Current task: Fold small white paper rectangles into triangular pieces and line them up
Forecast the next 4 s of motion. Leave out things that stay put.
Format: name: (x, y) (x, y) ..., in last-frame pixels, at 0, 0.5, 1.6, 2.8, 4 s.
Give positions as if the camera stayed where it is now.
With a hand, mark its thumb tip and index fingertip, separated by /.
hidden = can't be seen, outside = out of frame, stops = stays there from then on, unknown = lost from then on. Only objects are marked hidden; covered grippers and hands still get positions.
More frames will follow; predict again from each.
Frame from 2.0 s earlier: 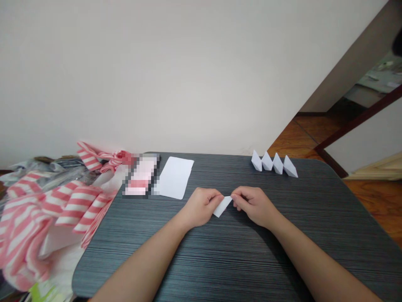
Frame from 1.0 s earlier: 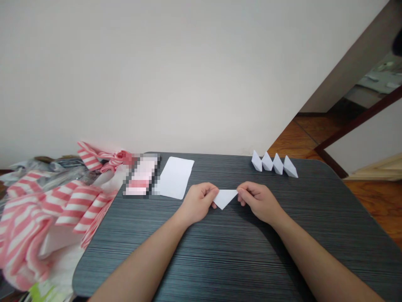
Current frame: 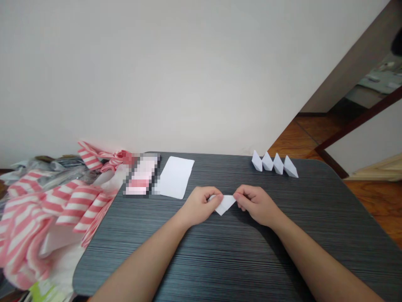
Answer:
left hand: (223, 196)/(223, 205) (223, 195)/(222, 207) (221, 191)/(224, 190) (225, 197)/(225, 194) (229, 203)/(223, 209)

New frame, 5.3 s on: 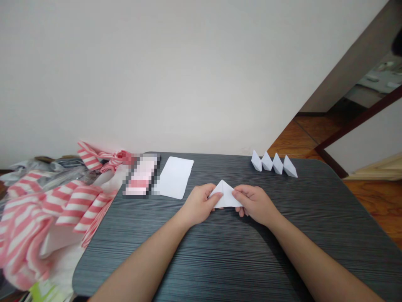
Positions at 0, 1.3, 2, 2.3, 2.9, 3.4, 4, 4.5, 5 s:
left hand: (222, 194)/(220, 201) (220, 192)/(218, 196) (223, 197)/(221, 201) (224, 200)/(219, 206) (223, 199)/(226, 194) (222, 198)/(226, 192) (225, 201)/(225, 195) (224, 200)/(225, 205) (221, 199)/(225, 203)
right hand: (233, 193)/(232, 202) (231, 205)/(229, 198) (232, 199)/(230, 203) (232, 197)/(231, 202) (235, 192)/(234, 195) (232, 197)/(229, 187) (230, 201)/(228, 197) (229, 200)/(232, 207) (233, 195)/(232, 206)

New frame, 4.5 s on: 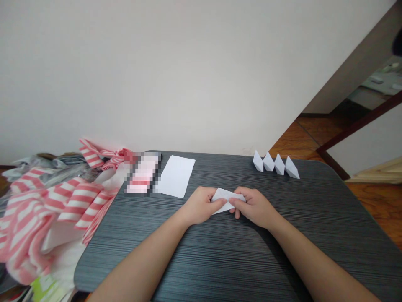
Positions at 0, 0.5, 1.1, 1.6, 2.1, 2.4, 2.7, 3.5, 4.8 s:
left hand: (225, 200)/(226, 205) (222, 199)/(226, 202) (225, 199)/(226, 206) (224, 201)/(228, 203) (222, 194)/(222, 201) (220, 192)/(220, 200) (222, 193)/(221, 202) (194, 183)/(195, 175) (210, 201)/(209, 188)
right hand: (230, 200)/(233, 207) (234, 195)/(233, 206) (230, 201)/(230, 206) (232, 198)/(234, 205) (234, 195)/(237, 202) (236, 193)/(238, 201) (233, 197)/(235, 204) (227, 195)/(227, 206) (225, 197)/(227, 208)

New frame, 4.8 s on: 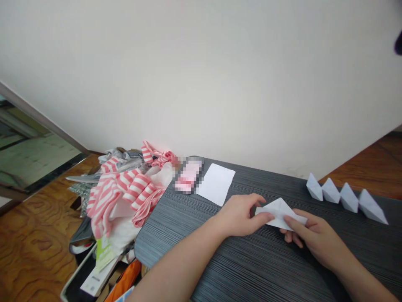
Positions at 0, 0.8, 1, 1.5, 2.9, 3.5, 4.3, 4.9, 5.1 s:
white folded paper piece: (280, 214) (285, 211) (285, 208) (290, 219) (290, 217) (286, 219) (282, 220) (277, 214) (276, 214)
left hand: (273, 216)/(268, 203) (277, 206)/(274, 213) (279, 205)/(275, 212) (279, 207)/(279, 203) (284, 211)/(280, 216) (285, 214)/(279, 220) (282, 215)/(279, 221) (278, 210)/(278, 214) (277, 211)/(276, 214)
right hand: (283, 217)/(283, 230) (299, 215)/(299, 226) (301, 213)/(298, 226) (306, 218)/(298, 203) (299, 218)/(293, 218) (298, 218)/(289, 216) (294, 220)/(285, 215) (291, 231)/(280, 217) (291, 230)/(279, 220)

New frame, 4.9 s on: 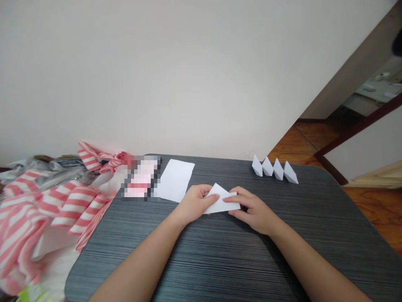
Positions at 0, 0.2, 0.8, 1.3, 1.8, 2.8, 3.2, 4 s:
white folded paper piece: (220, 200) (220, 201) (220, 202) (220, 195) (223, 193) (226, 192) (223, 198) (223, 197)
left hand: (220, 196)/(222, 199) (220, 198)/(221, 200) (221, 203)/(217, 206) (226, 213)/(220, 190) (222, 203)/(225, 205) (216, 196)/(213, 192) (224, 205)/(225, 197) (222, 202)/(221, 202)
right hand: (232, 212)/(223, 202) (232, 212)/(222, 206) (232, 206)/(224, 207) (235, 199)/(230, 202) (235, 199)/(231, 203) (237, 196)/(238, 191) (233, 199)/(231, 192) (234, 198)/(235, 210)

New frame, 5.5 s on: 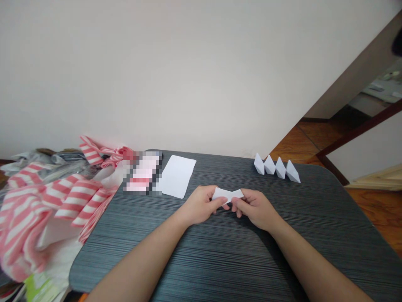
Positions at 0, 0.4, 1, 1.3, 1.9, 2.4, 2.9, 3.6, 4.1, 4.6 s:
white folded paper piece: (227, 195) (228, 195) (227, 196) (229, 192) (231, 189) (232, 188) (229, 189) (226, 194) stops
left hand: (226, 199)/(228, 205) (227, 200)/(229, 205) (226, 204)/(228, 209) (225, 201)/(228, 206) (224, 195)/(223, 206) (224, 195)/(223, 205) (224, 197)/(222, 205) (226, 198)/(224, 192) (225, 198)/(226, 192) (224, 197)/(227, 196)
right hand: (233, 200)/(234, 208) (231, 203)/(230, 208) (231, 202)/(230, 209) (235, 197)/(236, 205) (237, 194)/(239, 202) (238, 194)/(239, 202) (238, 193)/(239, 202) (236, 195)/(238, 205) stops

